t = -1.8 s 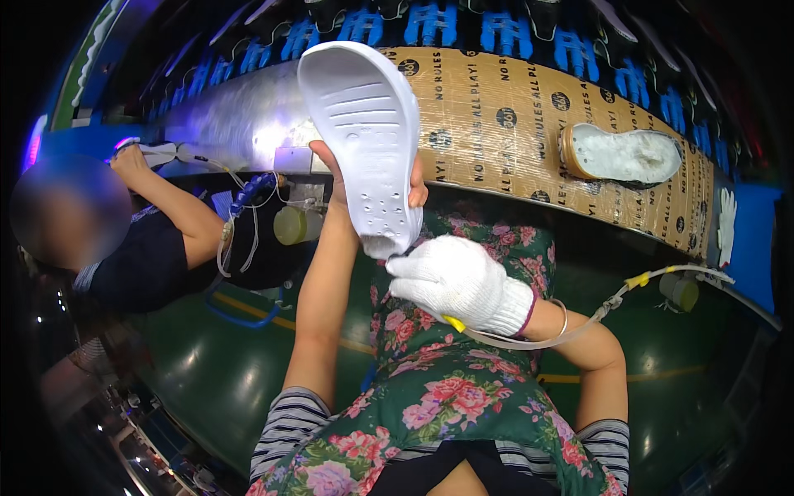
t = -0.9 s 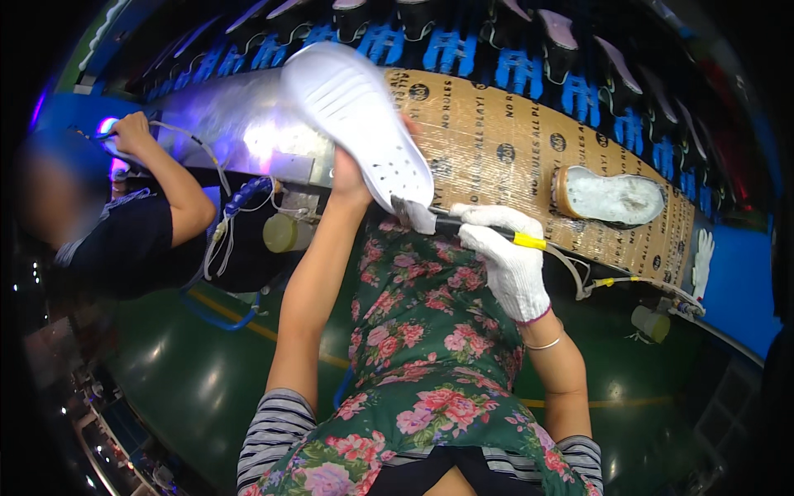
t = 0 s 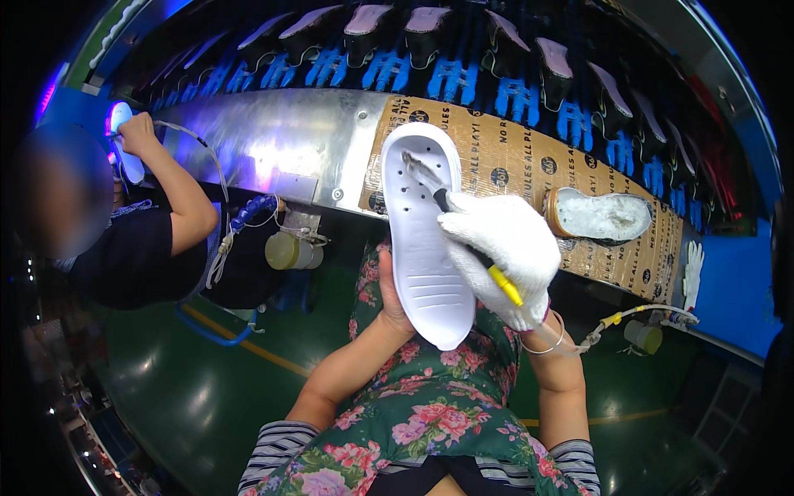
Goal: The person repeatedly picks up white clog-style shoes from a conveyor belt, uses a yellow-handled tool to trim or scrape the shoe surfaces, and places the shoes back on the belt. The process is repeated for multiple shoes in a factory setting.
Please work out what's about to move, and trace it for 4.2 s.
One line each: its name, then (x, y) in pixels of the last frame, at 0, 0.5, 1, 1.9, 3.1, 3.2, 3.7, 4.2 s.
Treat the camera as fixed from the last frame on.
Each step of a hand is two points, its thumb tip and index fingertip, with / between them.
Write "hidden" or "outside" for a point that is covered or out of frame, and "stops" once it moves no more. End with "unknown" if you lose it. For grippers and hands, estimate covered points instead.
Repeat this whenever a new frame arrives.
yellow-handled brush with tube: (462, 226) (437, 249) (429, 283) (429, 319) (430, 300) (425, 322) (517, 210) (578, 268)
white shoe sole: (426, 236) (413, 231) (388, 207) (409, 179) (454, 200) (437, 188) (451, 209) (538, 105)
left hand: (363, 250)/(437, 225) (363, 253)/(419, 224) (334, 231)/(412, 194) (331, 196)/(443, 192) (379, 170)/(471, 189) (368, 168)/(467, 183) (395, 196)/(467, 206) (349, 159)/(554, 90)
right hand: (455, 243)/(447, 219) (425, 266)/(416, 246) (419, 296)/(412, 279) (423, 329)/(409, 322) (423, 317)/(415, 308) (414, 335)/(411, 325) (506, 211)/(505, 198) (572, 272)/(580, 259)

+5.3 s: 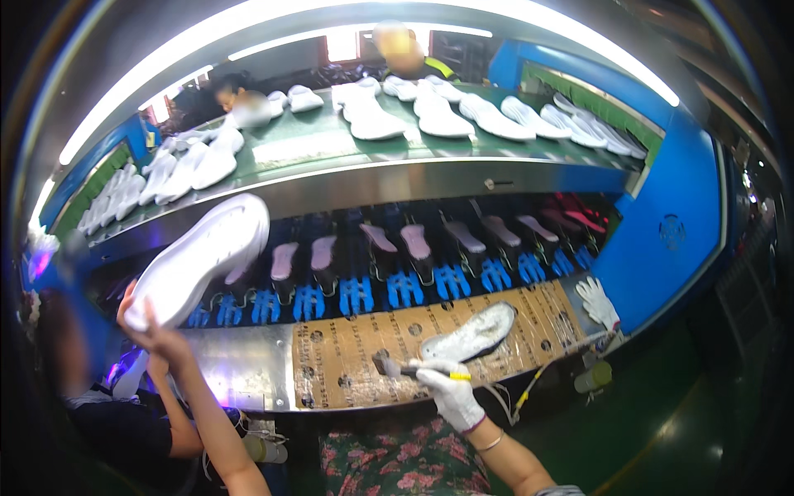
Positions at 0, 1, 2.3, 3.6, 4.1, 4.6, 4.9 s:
yellow-handled brush with tube: (423, 372) (359, 398) (352, 448) (359, 459) (379, 398) (372, 404) (359, 398)
white shoe sole: (198, 258) (353, 424) (302, 402) (351, 396) (303, 362) (340, 418) (344, 409)
left hand: (145, 302)/(129, 292) (314, 422)/(362, 402) (269, 411)/(319, 385) (326, 381)/(363, 388) (288, 355)/(319, 342) (310, 429)/(350, 410) (311, 423)/(355, 398)
right hand: (419, 374)/(414, 366) (358, 408)/(346, 397) (352, 452)/(340, 443) (363, 464)/(345, 460) (379, 402)/(374, 393) (366, 410)/(362, 398) (357, 407)/(349, 395)

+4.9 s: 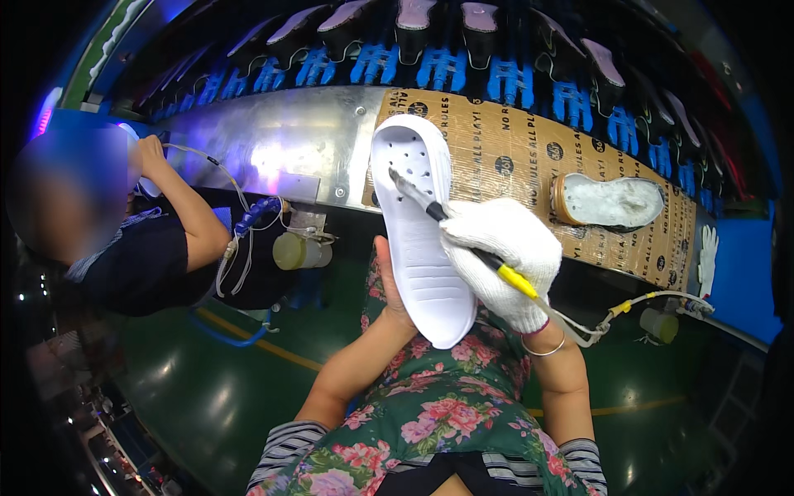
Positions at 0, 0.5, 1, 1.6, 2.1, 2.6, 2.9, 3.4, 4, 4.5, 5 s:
yellow-handled brush with tube: (462, 233) (454, 240) (437, 258) (436, 270) (443, 295) (438, 325) (445, 306) (435, 319) (483, 251) (583, 268) (512, 236)
white shoe sole: (422, 232) (425, 240) (420, 231) (397, 199) (398, 187) (432, 183) (486, 198) (480, 188) (449, 192) (462, 162) hidden
left hand: (367, 238)/(436, 213) (388, 254)/(438, 228) (379, 245)/(424, 222) (349, 222)/(421, 192) (339, 211)/(427, 181) (339, 189)/(458, 193) (376, 183)/(476, 189) (365, 175)/(473, 176) (389, 177)/(456, 184) (358, 226)/(476, 147) unknown
right hand: (452, 246)/(449, 226) (442, 252)/(429, 231) (429, 268)/(420, 248) (428, 282)/(420, 269) (435, 305)/(427, 294) (433, 330)/(423, 325) (439, 321)/(425, 310) (432, 329)/(426, 317) (470, 266)/(470, 253) (567, 283)/(574, 270) (504, 240)/(504, 227)

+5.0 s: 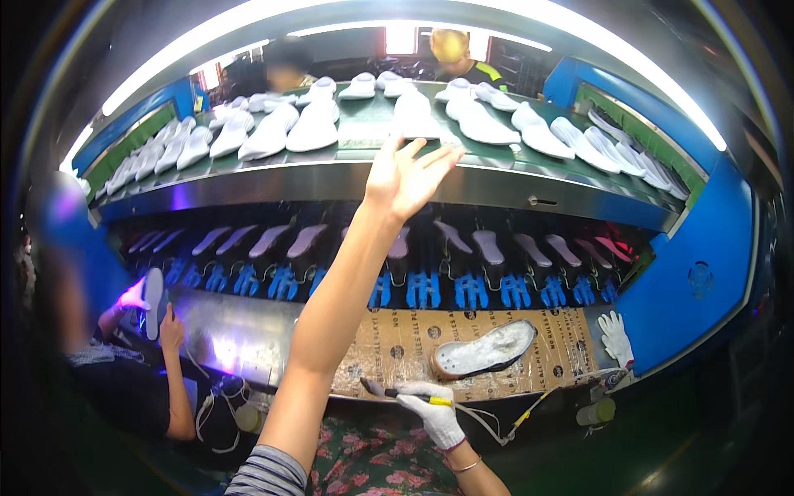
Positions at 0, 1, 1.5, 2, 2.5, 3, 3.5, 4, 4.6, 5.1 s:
yellow-handled brush with tube: (407, 396) (441, 367) (356, 407) (351, 392) (345, 404) (339, 437) (338, 447) (343, 448) (343, 463) (347, 438)
white shoe sole: (315, 125) (228, 242) (366, 445) (349, 418) (341, 418) (317, 408) (291, 389) (292, 379) (345, 389) (363, 385)
left hand: (393, 129)/(429, 135) (172, 271)/(157, 253) (330, 412)/(357, 410) (307, 407)/(356, 392) (303, 410)/(342, 393) (277, 402)/(329, 386) (255, 396)/(311, 378) (250, 376)/(307, 356) (306, 370)/(356, 384) (345, 354)/(370, 371)
right hand: (401, 399)/(399, 391) (435, 369)/(436, 359) (352, 415)/(348, 406) (350, 403)/(338, 389) (340, 418)/(329, 406) (337, 443)/(329, 434) (336, 453)/(324, 446) (341, 455)/(330, 445) (342, 469)/(328, 462) (349, 442)/(341, 435)

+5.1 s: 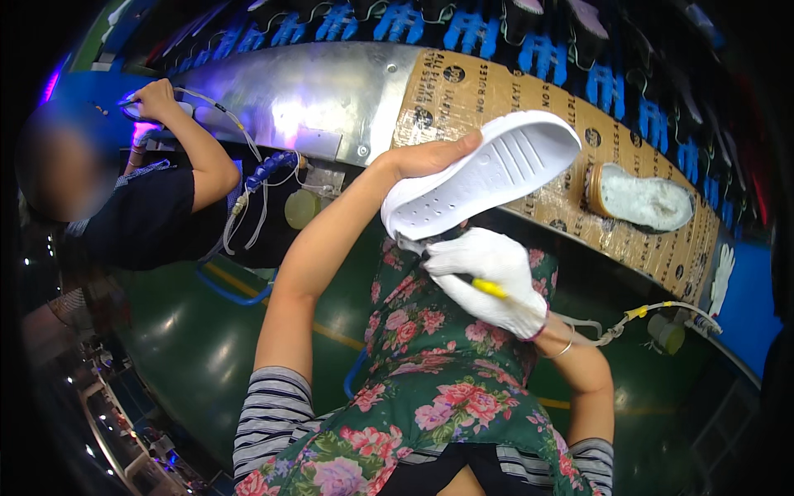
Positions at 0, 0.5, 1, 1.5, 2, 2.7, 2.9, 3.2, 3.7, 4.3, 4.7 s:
yellow-handled brush with tube: (448, 267) (503, 207) (494, 220) (475, 226) (453, 235) (444, 285) (457, 257) (457, 274) (445, 296) (451, 295) (565, 184)
white shoe sole: (480, 177) (402, 180) (445, 203) (438, 204) (421, 178) (399, 150) (417, 144) (461, 154) (514, 177) (479, 145) (492, 182)
left hand: (469, 127)/(490, 157) (338, 169)/(406, 149) (380, 210)/(462, 188) (400, 220)/(451, 193) (362, 197)/(442, 164) (341, 170)/(437, 144) (339, 165)/(448, 143) (351, 158)/(479, 170) (403, 152)/(504, 165) (389, 133)/(496, 148) (423, 169)/(502, 179)
right hand: (447, 272)/(441, 263) (501, 207)/(498, 189) (482, 233)/(483, 212) (460, 246)/(450, 209) (435, 246)/(428, 228) (436, 291)/(425, 280) (446, 278)/(435, 270) (446, 289)/(438, 282) (443, 311)/(428, 299) (444, 297)/(443, 288) (545, 194)/(545, 174)

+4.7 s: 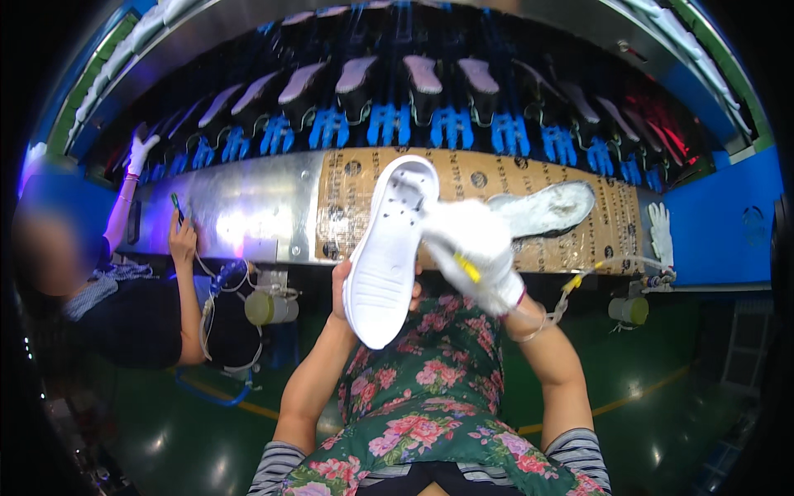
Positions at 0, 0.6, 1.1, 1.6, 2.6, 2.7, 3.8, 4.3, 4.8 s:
yellow-handled brush with tube: (440, 231) (485, 269) (469, 268) (462, 259) (402, 280) (400, 280) (371, 313) (383, 307) (373, 357)
white shoe sole: (388, 250) outside outside outside hidden hidden hidden hidden hidden
white shoe sole: hidden outside outside outside (371, 299) (371, 298) (358, 290) (334, 279) (306, 264)
left hand: (336, 256)/(403, 245) outside outside (186, 38)/(168, 28) (320, 292)/(393, 283) (319, 291)/(391, 279) (314, 282)/(361, 256) (281, 281)/(352, 251) (260, 269)/(323, 232)
right hand: (428, 245)/(420, 230) (476, 273)/(477, 259) (459, 271)/(458, 261) (453, 261)/(451, 249) (395, 290)/(389, 277) (394, 291)/(387, 276) (370, 317)/(357, 305) (376, 328)/(365, 318) (373, 361)/(356, 354)

